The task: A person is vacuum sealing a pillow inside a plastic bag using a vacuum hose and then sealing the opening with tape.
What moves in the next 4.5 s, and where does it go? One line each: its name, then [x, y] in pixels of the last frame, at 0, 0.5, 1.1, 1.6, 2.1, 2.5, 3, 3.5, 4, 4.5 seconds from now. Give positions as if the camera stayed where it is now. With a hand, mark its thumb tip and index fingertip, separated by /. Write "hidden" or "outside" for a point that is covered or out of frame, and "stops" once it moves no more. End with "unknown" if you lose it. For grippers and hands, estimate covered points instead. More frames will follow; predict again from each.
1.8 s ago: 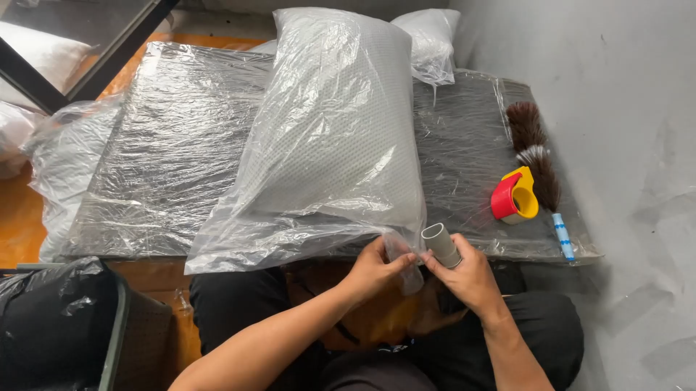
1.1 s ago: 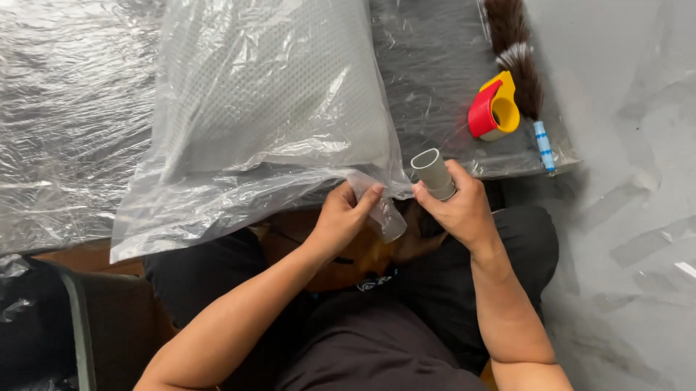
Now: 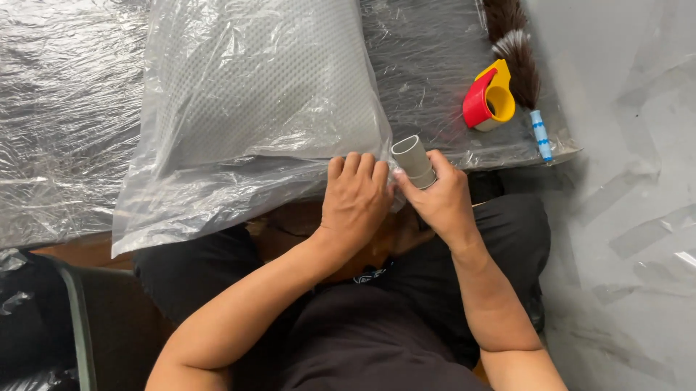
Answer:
grey vacuum hose nozzle: [413, 161] [415, 164] [415, 164] [416, 172] [406, 200] [398, 191] [398, 195] [401, 194] stops
white pillow in clear plastic bag: [261, 85] [259, 91] [261, 94] [260, 104] [256, 114] [254, 113] [252, 112] [250, 112] [253, 114] [259, 107]
left hand: [390, 182]/[379, 178] [375, 222]/[399, 194] [399, 217]/[371, 212] [380, 181]/[380, 181] [381, 179]/[378, 177] [378, 179]/[377, 179] [381, 181]/[380, 179] [386, 185]/[385, 181] [402, 257]/[381, 256] [390, 209]/[389, 199]
right hand: [392, 176]/[415, 169] [398, 183]/[417, 172] [395, 181]/[416, 172] [392, 189]/[418, 180] [420, 208]/[417, 169] [407, 201]/[397, 165] [398, 204]/[398, 177] [403, 203]/[401, 176] [412, 198]/[409, 173] [406, 198]/[407, 173]

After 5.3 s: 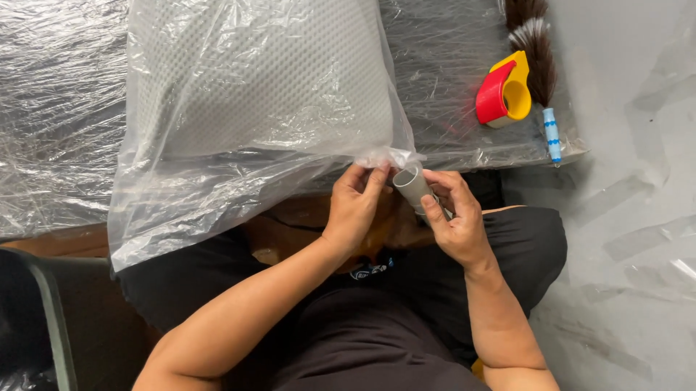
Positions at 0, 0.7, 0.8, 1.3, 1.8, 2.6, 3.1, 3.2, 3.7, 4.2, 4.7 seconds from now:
left hand: [386, 163]/[390, 166] [394, 175]/[392, 174] [399, 182]/[394, 179] [391, 176]/[389, 171] [397, 186]/[396, 188] [384, 178]/[388, 186] [398, 193]/[398, 194] [400, 200]/[399, 201] [400, 210]/[395, 216] [407, 220]/[396, 226] [396, 216]/[391, 214]

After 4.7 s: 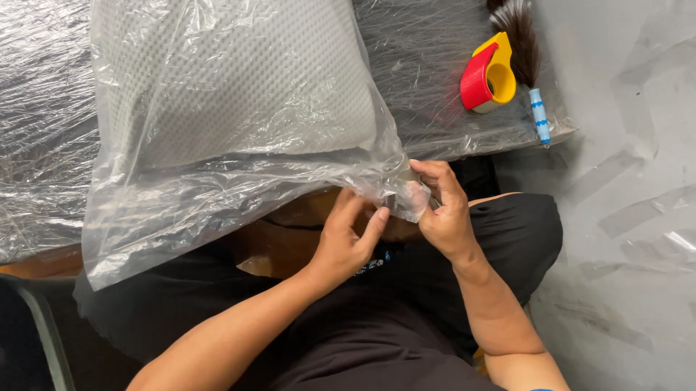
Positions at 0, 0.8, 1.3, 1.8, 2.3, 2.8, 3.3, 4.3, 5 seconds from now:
grey vacuum hose nozzle: [408, 184] [404, 181] [402, 182] [400, 181] [390, 171] [391, 162] [391, 163] [383, 159] [379, 162]
white pillow in clear plastic bag: [235, 87] [237, 85] [240, 82] [244, 82] [244, 81] [254, 71] [251, 67] [252, 66] [248, 62]
left hand: [385, 210]/[382, 208] [383, 197]/[386, 215] [386, 190]/[385, 188] [391, 175]/[390, 188] [401, 184]/[393, 177] [409, 206]/[409, 212] [391, 190]/[412, 208] [373, 179]/[398, 175] [382, 186]/[402, 185]
right hand: [410, 183]/[410, 164] [404, 185]/[409, 161] [404, 183]/[408, 162] [402, 182]/[409, 174] [400, 174]/[410, 172] [397, 159]/[407, 132] [393, 178]/[395, 147] [388, 182]/[395, 184] [390, 183]/[397, 193]

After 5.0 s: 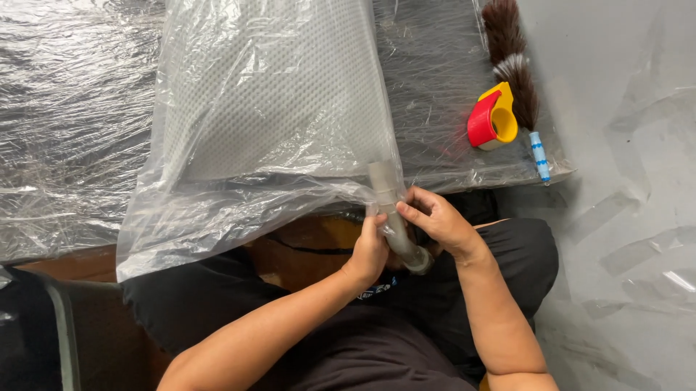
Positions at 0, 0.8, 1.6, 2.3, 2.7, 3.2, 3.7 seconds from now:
grey vacuum hose nozzle: [385, 187] [382, 180] [377, 180] [377, 168] stops
white pillow in clear plastic bag: [272, 96] [260, 74] [263, 75] [273, 75] [270, 79] [276, 72] [270, 80]
left hand: [387, 208]/[406, 209] [394, 192]/[401, 201] [377, 206]/[389, 196] [383, 211]/[372, 196] [390, 215]/[380, 212] [398, 221]/[381, 221] [364, 258]/[355, 239]
right hand: [395, 206]/[401, 216] [409, 146]/[342, 198] [398, 167]/[329, 195] [375, 179]/[367, 192] [363, 191]/[364, 196] [362, 185]/[384, 193] [362, 186]/[376, 188]

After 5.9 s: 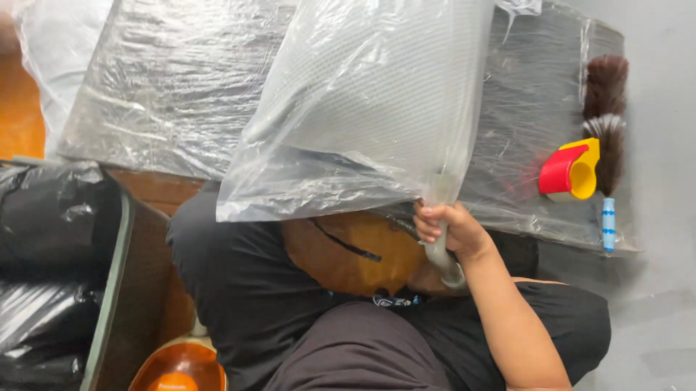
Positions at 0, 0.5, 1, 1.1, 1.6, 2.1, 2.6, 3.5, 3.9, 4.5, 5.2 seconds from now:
white pillow in clear plastic bag: [375, 87] [378, 78] [390, 58] [398, 54] [402, 39] [399, 46] [396, 44] [395, 43] [395, 44] [392, 44] [389, 44]

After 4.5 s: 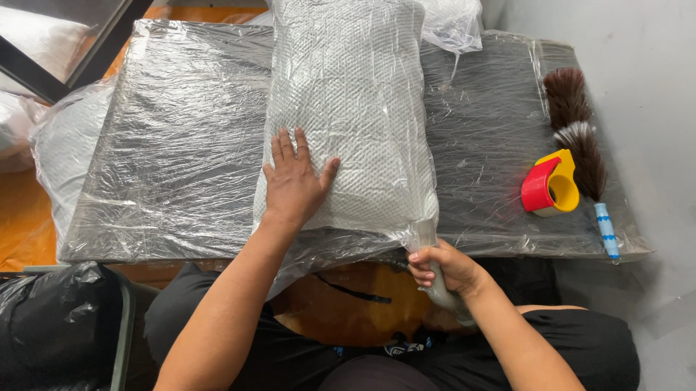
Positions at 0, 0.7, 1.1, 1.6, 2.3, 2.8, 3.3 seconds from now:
left hand: [339, 159]/[296, 133] [336, 140]/[295, 128] [393, 59]/[366, 20] unknown
right hand: [412, 258]/[427, 264] [409, 255]/[423, 258] [409, 255]/[422, 258] [411, 255]/[409, 252] [412, 267]/[418, 266] stops

